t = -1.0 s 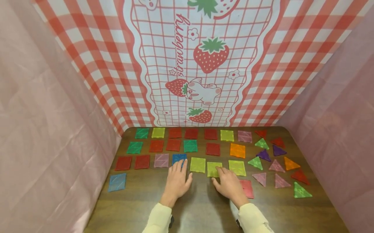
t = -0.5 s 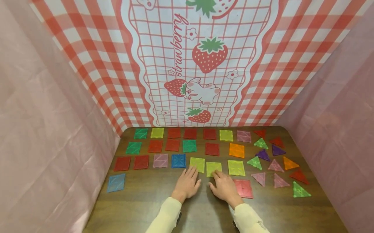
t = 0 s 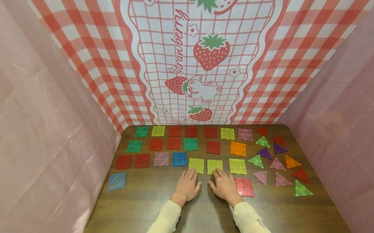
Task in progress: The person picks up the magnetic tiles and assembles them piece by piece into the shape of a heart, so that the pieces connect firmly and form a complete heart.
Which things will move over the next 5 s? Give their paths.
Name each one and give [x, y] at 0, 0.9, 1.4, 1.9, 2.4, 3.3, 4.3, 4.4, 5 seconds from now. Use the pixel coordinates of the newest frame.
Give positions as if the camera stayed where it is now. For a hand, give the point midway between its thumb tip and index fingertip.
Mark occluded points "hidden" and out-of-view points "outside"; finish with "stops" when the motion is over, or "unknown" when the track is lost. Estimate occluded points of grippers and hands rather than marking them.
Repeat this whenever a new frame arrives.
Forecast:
yellow square tile: [196, 166] [198, 174] stops
green square tile: [191, 144] [191, 144] [191, 144] [191, 144] [191, 144] [198, 150] [198, 157] stops
red square tile: [213, 148] [213, 148] [213, 148] [213, 148] [213, 148] [212, 149] [212, 156] stops
left hand: [202, 177] [205, 185] [201, 174] [197, 151] [198, 152] [205, 161] [205, 170] stops
right hand: [214, 176] [214, 184] [214, 171] [213, 156] [214, 157] [213, 158] [213, 167] stops

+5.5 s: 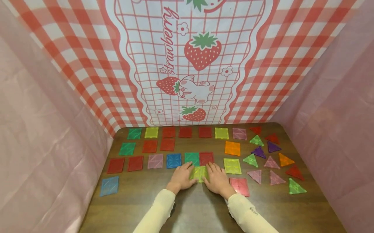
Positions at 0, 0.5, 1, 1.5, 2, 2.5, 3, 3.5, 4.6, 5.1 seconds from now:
dark blue square tile: [174, 161] [176, 159] [175, 158] [177, 152] [184, 155] [186, 156] [184, 155] stops
yellow square tile: [232, 166] [232, 166] [232, 166] [232, 166] [232, 166] [232, 166] [232, 166] [231, 165] [226, 161] [200, 145]
left hand: [197, 170] [181, 160] [183, 159] [182, 156] [186, 158] [189, 160] [188, 162] stops
right hand: [208, 170] [208, 170] [208, 170] [208, 170] [208, 171] [208, 171] [214, 166] [234, 164] [229, 156] [205, 142]

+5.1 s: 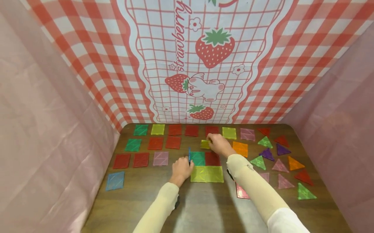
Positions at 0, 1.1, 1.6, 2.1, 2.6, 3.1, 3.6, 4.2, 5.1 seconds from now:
yellow square tile: [207, 144] [197, 148] stops
orange square tile: [240, 149] [240, 149] [240, 149] [240, 149] [238, 148] [239, 146] [237, 147] [224, 145] [211, 148]
right hand: [212, 142] [199, 145] [205, 144] [235, 140] [242, 149] [239, 149] [237, 149] [227, 146] [214, 146]

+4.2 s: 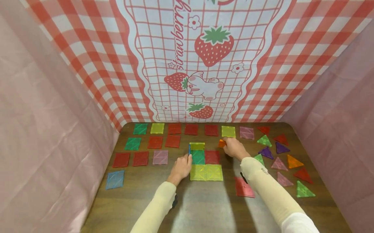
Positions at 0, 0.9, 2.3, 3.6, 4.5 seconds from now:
orange square tile: [224, 144] [210, 147] stops
red square tile: [244, 188] [244, 188] [244, 188] [234, 155] [222, 152]
right hand: [226, 144] [213, 145] [243, 168] [235, 159] [223, 145]

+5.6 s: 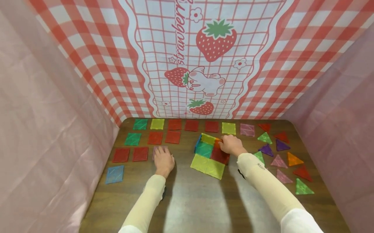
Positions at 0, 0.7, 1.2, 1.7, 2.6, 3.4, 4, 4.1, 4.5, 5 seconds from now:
yellow square tile: [215, 170] [210, 174] [207, 174] stops
red square tile: [219, 155] [219, 162] [217, 163] stops
yellow square tile: [208, 139] [216, 143] stops
orange square tile: [220, 143] [225, 153] stops
red square tile: [227, 158] [227, 166] [224, 168] stops
pink square tile: [160, 151] [176, 150] [186, 146] [191, 147] stops
light blue square tile: [115, 174] [115, 174] [115, 174] [115, 174] [115, 174] [120, 174] [117, 172] [118, 171] [128, 159] [195, 168]
left hand: [173, 152] [182, 153] [189, 147] [194, 145] [192, 146] [118, 169] [122, 174] [122, 173] [133, 160] [195, 170]
right hand: [223, 143] [228, 153] [227, 154] stops

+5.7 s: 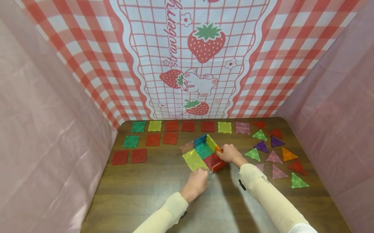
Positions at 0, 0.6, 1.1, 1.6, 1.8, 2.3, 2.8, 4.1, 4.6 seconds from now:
yellow square tile: [192, 158] [192, 158] [192, 158] [192, 158] [192, 158] [195, 156] [198, 153] stops
green square tile: [204, 151] [204, 151] [204, 151] [204, 151] [204, 151] [209, 151] [213, 151] stops
dark blue square tile: [200, 141] [200, 141] [200, 141] [200, 141] [199, 141] [206, 141] [211, 140] stops
yellow square tile: [210, 142] [210, 142] [210, 142] [210, 141] [212, 142] [217, 146] [222, 148] hidden hidden
orange square tile: [219, 150] [219, 150] [219, 150] [221, 156] [220, 156] [223, 158] [227, 158] stops
pink square tile: [187, 148] [187, 148] [187, 148] [187, 148] [187, 148] [192, 145] [198, 142] stops
red square tile: [139, 155] [139, 155] [139, 155] [141, 154] [141, 153] [148, 152] [161, 146] [191, 148] [190, 148]
left hand: [207, 177] [210, 172] [196, 156] [152, 152] [147, 154] [152, 154] [167, 150] [196, 149] [196, 148]
right hand: [222, 154] [223, 154] [223, 154] [212, 138] [204, 137] [213, 136] [220, 136] stops

